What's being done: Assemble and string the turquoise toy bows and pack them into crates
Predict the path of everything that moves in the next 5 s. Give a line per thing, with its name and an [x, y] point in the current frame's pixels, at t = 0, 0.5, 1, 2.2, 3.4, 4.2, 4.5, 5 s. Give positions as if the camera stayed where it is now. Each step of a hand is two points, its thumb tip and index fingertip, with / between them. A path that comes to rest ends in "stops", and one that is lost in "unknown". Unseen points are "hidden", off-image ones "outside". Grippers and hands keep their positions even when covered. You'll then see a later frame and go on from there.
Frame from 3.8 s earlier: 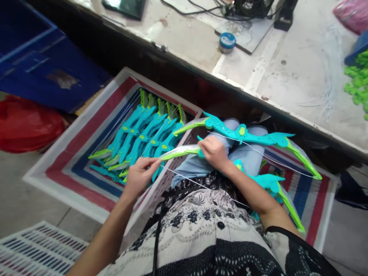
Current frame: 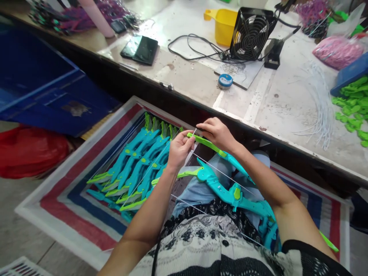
turquoise toy bow with green tips: [236, 195] [236, 195] [236, 195] [236, 195] [236, 195] [243, 193] [234, 184] [241, 169]
turquoise toy bow with green tips: [244, 172] [242, 169] [260, 182] [253, 174] [252, 177] [252, 171] [249, 175] [250, 166]
white bowstring: [224, 175] [223, 173] [210, 151] [191, 135] [199, 159] [246, 149] [248, 149] [254, 144]
left hand: [198, 136]/[194, 133] [196, 134]/[194, 132] [196, 125]/[201, 128] [193, 132]/[189, 137] [197, 149]/[198, 147] [228, 184]/[233, 181] [224, 176]/[232, 167] [234, 158]/[236, 156]
right hand: [200, 132]/[196, 130] [192, 128]/[196, 133] [203, 118]/[202, 123] [192, 135]/[187, 137] [201, 145]/[197, 146] [249, 174]/[244, 167] [246, 171]/[240, 166] [264, 148]/[263, 148]

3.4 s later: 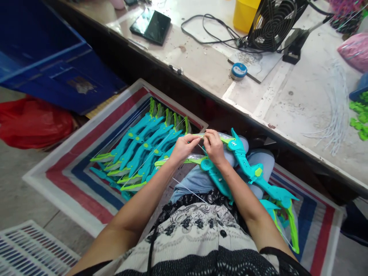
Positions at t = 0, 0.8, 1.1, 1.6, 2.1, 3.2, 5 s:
turquoise toy bow with green tips: [225, 189] [244, 190] [237, 181] [243, 166] [135, 164] [133, 132] hidden
turquoise toy bow with green tips: [256, 173] [254, 167] [250, 170] [253, 162] [152, 156] [145, 143] hidden
white bowstring: [202, 150] [252, 148] [254, 147] [259, 143] [142, 138] hidden hidden
left hand: [202, 139]/[203, 137] [229, 178]/[233, 176] [225, 170]/[234, 162] [238, 154]/[239, 152] [139, 167]/[138, 162] [146, 147]/[142, 145] unknown
right hand: [206, 136]/[202, 137] [251, 171]/[246, 163] [248, 167]/[242, 162] [270, 146]/[269, 147] [272, 150]/[273, 144] [255, 157]/[256, 157] [260, 210]/[261, 216]

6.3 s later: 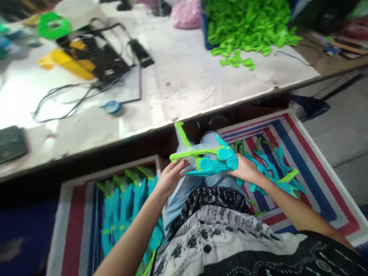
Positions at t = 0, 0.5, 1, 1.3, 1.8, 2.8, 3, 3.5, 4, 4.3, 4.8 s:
turquoise toy bow with green tips: [233, 160] [190, 165] [198, 157] [204, 154] [198, 142] [198, 145] stops
turquoise toy bow with green tips: [224, 167] [210, 190] [208, 185] [211, 182] stops
small green plastic cap: hidden hidden hidden hidden [240, 68] [203, 146] [199, 146] [200, 151] [201, 150] [201, 149] [200, 147]
left hand: [186, 161]/[188, 158] [159, 208]/[163, 201] [154, 196]/[154, 200] [204, 154]/[200, 151] [198, 143]/[192, 149] [197, 145]/[196, 144] [199, 144]/[196, 144] [200, 142]/[197, 145] [201, 143]/[197, 142] [202, 143]/[199, 142] [204, 167]/[204, 165]
right hand: [227, 173]/[230, 161] [179, 185]/[190, 176] [188, 131]/[189, 132] [245, 85]/[242, 86] [237, 67]/[238, 66] [201, 144]/[203, 147] [198, 143]/[199, 146] [199, 146]/[203, 145] [196, 147]/[203, 138] [203, 139]/[205, 135] [240, 67]/[240, 75]

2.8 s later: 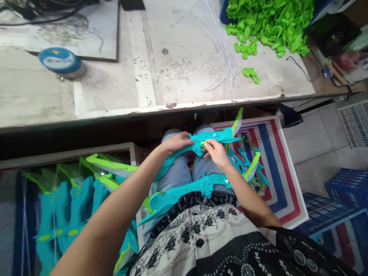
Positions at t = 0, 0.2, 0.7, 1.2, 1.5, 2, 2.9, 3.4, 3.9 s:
turquoise toy bow with green tips: [206, 184] [206, 184] [206, 184] [206, 184] [206, 184] [206, 182] [203, 172] stops
small green plastic cap: [203, 145] [197, 144] [196, 149] [197, 148] [198, 147] stops
small green plastic cap: hidden hidden hidden hidden hidden [251, 69] [207, 175] stops
left hand: [195, 142]/[192, 140] [197, 141]/[192, 140] [199, 140]/[193, 141] [200, 140]/[193, 138] [201, 141]/[195, 138] [201, 168]/[199, 165] [204, 172]/[202, 172] [211, 174]/[202, 172] [201, 178]/[198, 162]
right hand: [202, 143]/[202, 146] [198, 141]/[197, 143] [196, 143]/[199, 143] [193, 144]/[200, 133] [203, 136]/[203, 131] [255, 64]/[252, 72] [205, 176]/[208, 175] [206, 177]/[212, 164] [218, 159]/[215, 153]

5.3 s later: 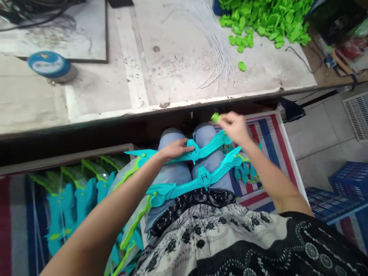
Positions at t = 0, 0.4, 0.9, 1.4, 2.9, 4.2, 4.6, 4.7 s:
turquoise toy bow with green tips: [191, 152] [193, 149] [195, 148] [194, 148] [194, 149] [210, 127] [187, 156] [188, 157]
turquoise toy bow with green tips: [203, 178] [203, 178] [203, 178] [203, 178] [203, 176] [189, 152] [181, 176] [181, 179]
small green plastic cap: hidden hidden hidden hidden hidden [214, 125] [189, 154] [189, 154]
small green plastic cap: hidden hidden hidden hidden hidden [192, 163] [182, 179] [182, 182]
small green plastic cap: [216, 117] [194, 147] [195, 147] [195, 146] [195, 147] hidden hidden hidden
small green plastic cap: [242, 66] [242, 66] [242, 66] hidden [205, 175] hidden hidden hidden
left hand: [198, 148]/[193, 148] [197, 137]/[193, 146] [198, 143]/[193, 146] [195, 141]/[193, 138] [201, 181]/[195, 166] [247, 153]/[239, 138] [210, 170]/[205, 161] [211, 175]/[207, 161]
right hand: [218, 118]/[216, 119] [195, 147]/[195, 144] [194, 143]/[196, 142] unknown

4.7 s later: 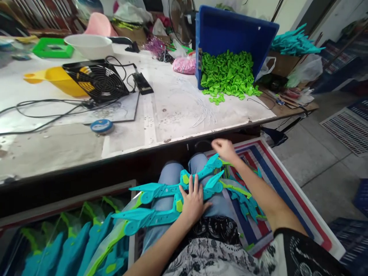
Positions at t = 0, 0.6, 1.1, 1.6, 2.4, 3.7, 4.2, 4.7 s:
turquoise toy bow with green tips: [185, 183] [183, 182] [179, 180] [170, 178] [170, 178] [168, 177] [177, 174] [178, 175]
turquoise toy bow with green tips: [179, 209] [176, 212] [172, 220] stops
small green plastic cap: [186, 179] [184, 178] [180, 175] [176, 172] stops
small green plastic cap: [179, 205] [175, 211] [171, 217] stops
white bowstring: hidden hidden [214, 112] [229, 123] [224, 128] [226, 129] [182, 175] [199, 177]
white bowstring: hidden hidden [214, 112] [231, 124] [227, 125] [231, 125] [218, 132] [229, 147]
left hand: [207, 199]/[202, 186] [197, 191]/[196, 188] [193, 172]/[190, 167] [208, 162]/[205, 160] [229, 154]/[230, 154] [223, 158]/[225, 162] unknown
right hand: [211, 145]/[208, 149] [218, 123]/[216, 117] [223, 122]/[224, 119] [241, 154]/[243, 155] [234, 150]/[233, 153] [230, 150]/[232, 152] [236, 153]/[239, 155] [255, 195]/[257, 198]

